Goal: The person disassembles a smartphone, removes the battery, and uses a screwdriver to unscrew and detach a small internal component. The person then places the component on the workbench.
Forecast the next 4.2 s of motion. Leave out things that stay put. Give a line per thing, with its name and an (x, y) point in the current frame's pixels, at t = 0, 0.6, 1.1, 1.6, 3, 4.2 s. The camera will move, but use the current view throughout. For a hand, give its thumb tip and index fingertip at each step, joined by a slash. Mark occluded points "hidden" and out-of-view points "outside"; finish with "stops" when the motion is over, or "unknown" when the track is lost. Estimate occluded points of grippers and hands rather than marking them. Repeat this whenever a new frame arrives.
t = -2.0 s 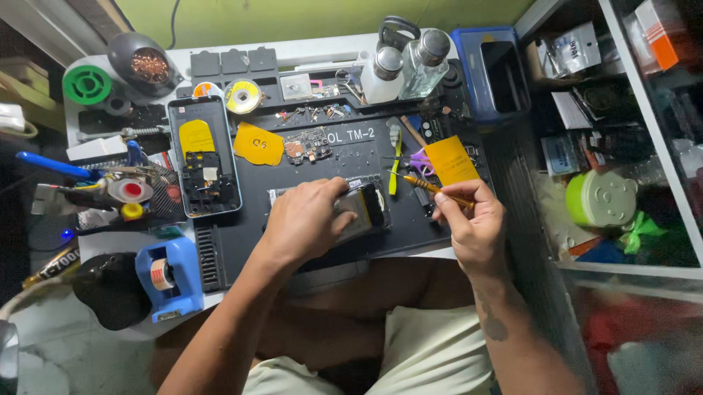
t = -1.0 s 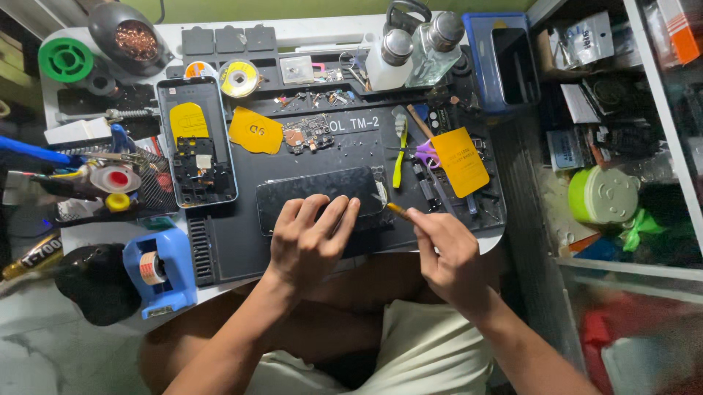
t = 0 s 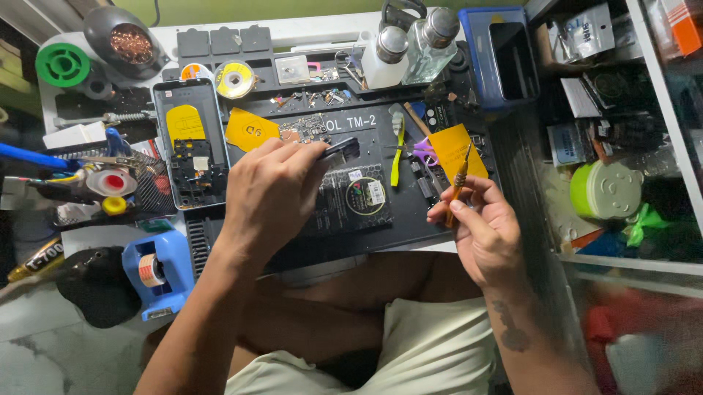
opened smartphone with exposed battery: (313, 157) (332, 234) (333, 238) (320, 199) (316, 167) (297, 163)
gold precision screwdriver: (459, 184) (442, 195) (442, 194) (439, 193) (470, 195) (400, 223)
flat black printed package: (335, 202) (335, 202) (335, 202) (307, 173) (343, 205) (334, 212)
left hand: (322, 164)/(327, 152) (347, 208)/(355, 204) (350, 214)/(356, 213) (348, 207)/(356, 202) (324, 173)/(335, 163) (299, 142)/(307, 133)
right hand: (455, 205)/(459, 178) (440, 217)/(435, 188) (437, 215)/(434, 187) (424, 205)/(440, 187) (452, 198)/(473, 186) (389, 225)/(391, 214)

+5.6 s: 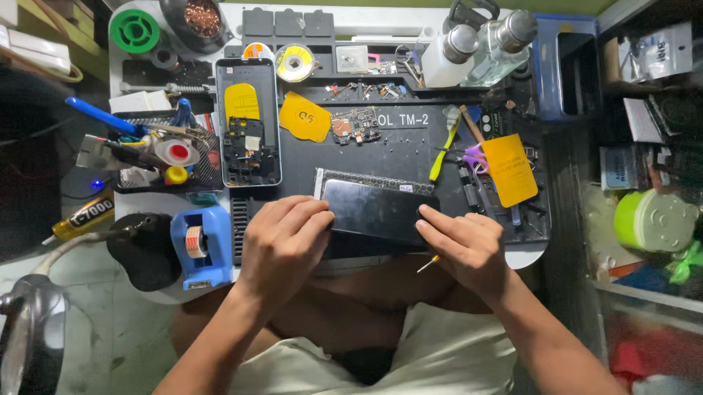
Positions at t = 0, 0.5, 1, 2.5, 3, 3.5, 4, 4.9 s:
opened smartphone with exposed battery: (379, 212) (379, 213) (376, 203) (377, 204) (372, 201) (367, 206) (367, 205) (379, 162)
gold precision screwdriver: (438, 258) (444, 254) (461, 234) (443, 215) (431, 210) (424, 219) (427, 221) (456, 172)
left hand: (325, 221)/(333, 215) (326, 226)/(328, 225) (327, 204)/(315, 189) (342, 238)/(336, 164) (341, 230)/(328, 165) (344, 229)/(325, 160) (342, 227)/(324, 164) (317, 161)/(323, 148)
right hand: (432, 235)/(416, 227) (436, 232)/(423, 225) (434, 210)/(435, 206) (415, 230)/(423, 182) (398, 234)/(411, 170) (388, 240)/(408, 189) (389, 245)/(407, 192) (428, 167)/(434, 154)

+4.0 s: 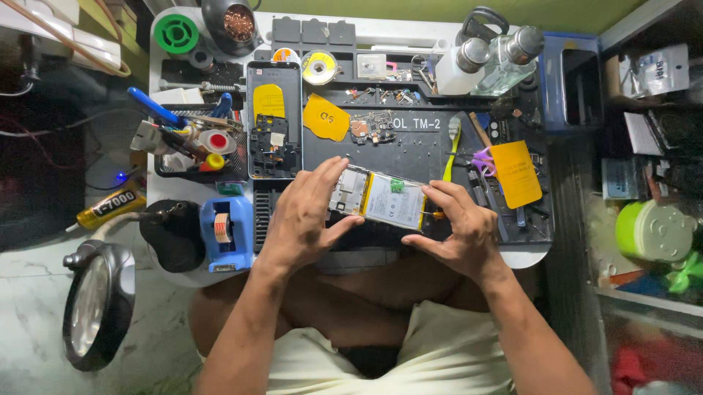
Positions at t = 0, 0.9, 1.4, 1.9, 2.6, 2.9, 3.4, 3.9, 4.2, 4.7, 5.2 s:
opened smartphone with exposed battery: (384, 199) (397, 159) (411, 178) (407, 183) (406, 180) (413, 166) (396, 205) (394, 205) (392, 198) (392, 193) (390, 202)
gold precision screwdriver: (439, 215) (468, 171) (489, 161) (485, 164) (485, 165) (497, 174) (460, 252) (457, 250) (452, 236) (454, 242) (459, 234)
left hand: (361, 219)/(347, 158) (341, 155)/(347, 144) (348, 171)/(359, 174) (344, 177)/(355, 183) (334, 173)/(349, 178) (344, 178)/(350, 160) (335, 202)/(352, 195) (335, 213)/(348, 193) (354, 230)/(349, 187) (353, 222)/(347, 183) (350, 213)/(349, 178)
right hand: (403, 237)/(422, 187) (442, 165)/(447, 154) (471, 164)/(458, 156) (471, 166)/(457, 158) (462, 174)/(455, 157) (464, 175)/(464, 154) (450, 236)/(435, 217) (428, 238)/(433, 218) (429, 220)/(434, 203) (424, 225)/(434, 209) (427, 229)/(438, 197)

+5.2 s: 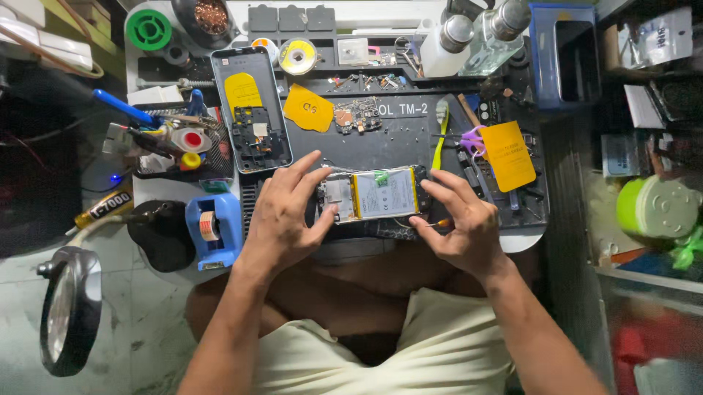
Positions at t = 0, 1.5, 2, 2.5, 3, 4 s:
gold precision screwdriver: (445, 223) (440, 210) (433, 211) stops
left hand: (333, 207)/(329, 172) (336, 170)/(340, 169) (323, 165)/(322, 167) (327, 183)/(327, 183) (322, 186)/(338, 184) (361, 179)/(362, 170)
right hand: (414, 219)/(422, 187) (403, 218)/(414, 170) (400, 216)/(410, 176) stops

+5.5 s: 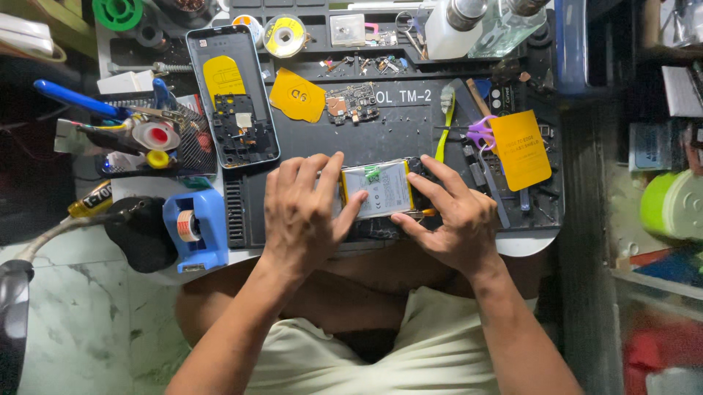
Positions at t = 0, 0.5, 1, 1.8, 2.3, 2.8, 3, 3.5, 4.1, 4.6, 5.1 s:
opened smartphone with exposed battery: (368, 190) (367, 192) (366, 192) (364, 192) (356, 193) (347, 193) (348, 193) (340, 194) (339, 194) (351, 194) (372, 189)
gold precision screwdriver: (429, 212) (429, 214) (427, 214) (429, 215) (402, 192) (379, 182) (373, 178) (357, 175) (358, 178) (453, 173) (477, 179)
left hand: (361, 193)/(339, 156) (376, 221)/(367, 153) (379, 215)/(358, 168) (367, 215)/(338, 166) (365, 220)/(334, 169) (359, 217)/(329, 170) (357, 219)/(327, 167) (357, 218)/(314, 161) (340, 213)/(314, 161) (353, 217)/(333, 174) (375, 217)/(372, 158)
right hand: (395, 215)/(408, 178) (394, 219)/(411, 177) (394, 219)/(409, 178) (395, 221)/(410, 178) (379, 185)/(375, 171) (372, 184)/(357, 170) (371, 183)/(353, 168) (359, 188)/(343, 170) (347, 193)/(337, 163) (455, 164)/(463, 130) (454, 192)/(482, 157)

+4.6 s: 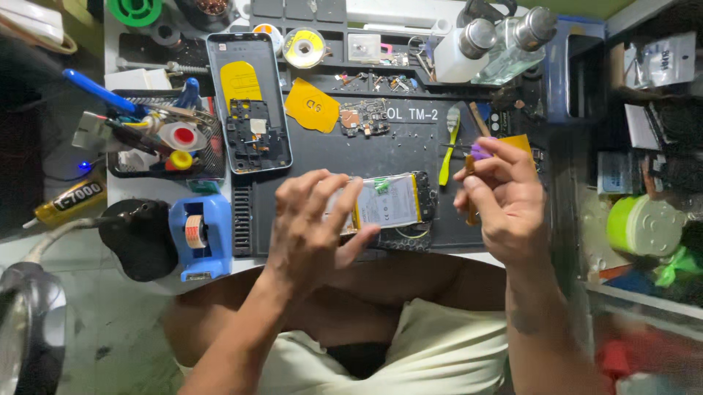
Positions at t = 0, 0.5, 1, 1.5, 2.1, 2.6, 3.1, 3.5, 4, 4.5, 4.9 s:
opened smartphone with exposed battery: (376, 202) (390, 198) (386, 199) (379, 196) (379, 193) (390, 195) (382, 194) (375, 191) stops
gold precision screwdriver: (470, 187) (490, 193) (468, 212) (460, 201) (457, 202) (460, 202) (489, 223) (501, 196) (477, 173) (465, 165) (459, 165)
left hand: (375, 224)/(361, 182) (390, 226)/(396, 168) (380, 231)/(396, 168) (369, 229)/(389, 166) (372, 228)/(387, 167) (384, 232)/(400, 168) (371, 232)/(389, 166) (369, 224)/(383, 166) (374, 225)/(372, 160) (375, 222)/(370, 169) (374, 222)/(369, 171)
right hand: (472, 178)/(482, 147) (466, 204)/(496, 173) (426, 250)/(467, 199) (423, 250)/(462, 185) (427, 232)/(454, 186) (435, 226)/(461, 187) (468, 216)/(486, 206) (487, 196)/(479, 171) (451, 178)/(469, 159) (443, 168)/(455, 157) (435, 169)/(442, 160)

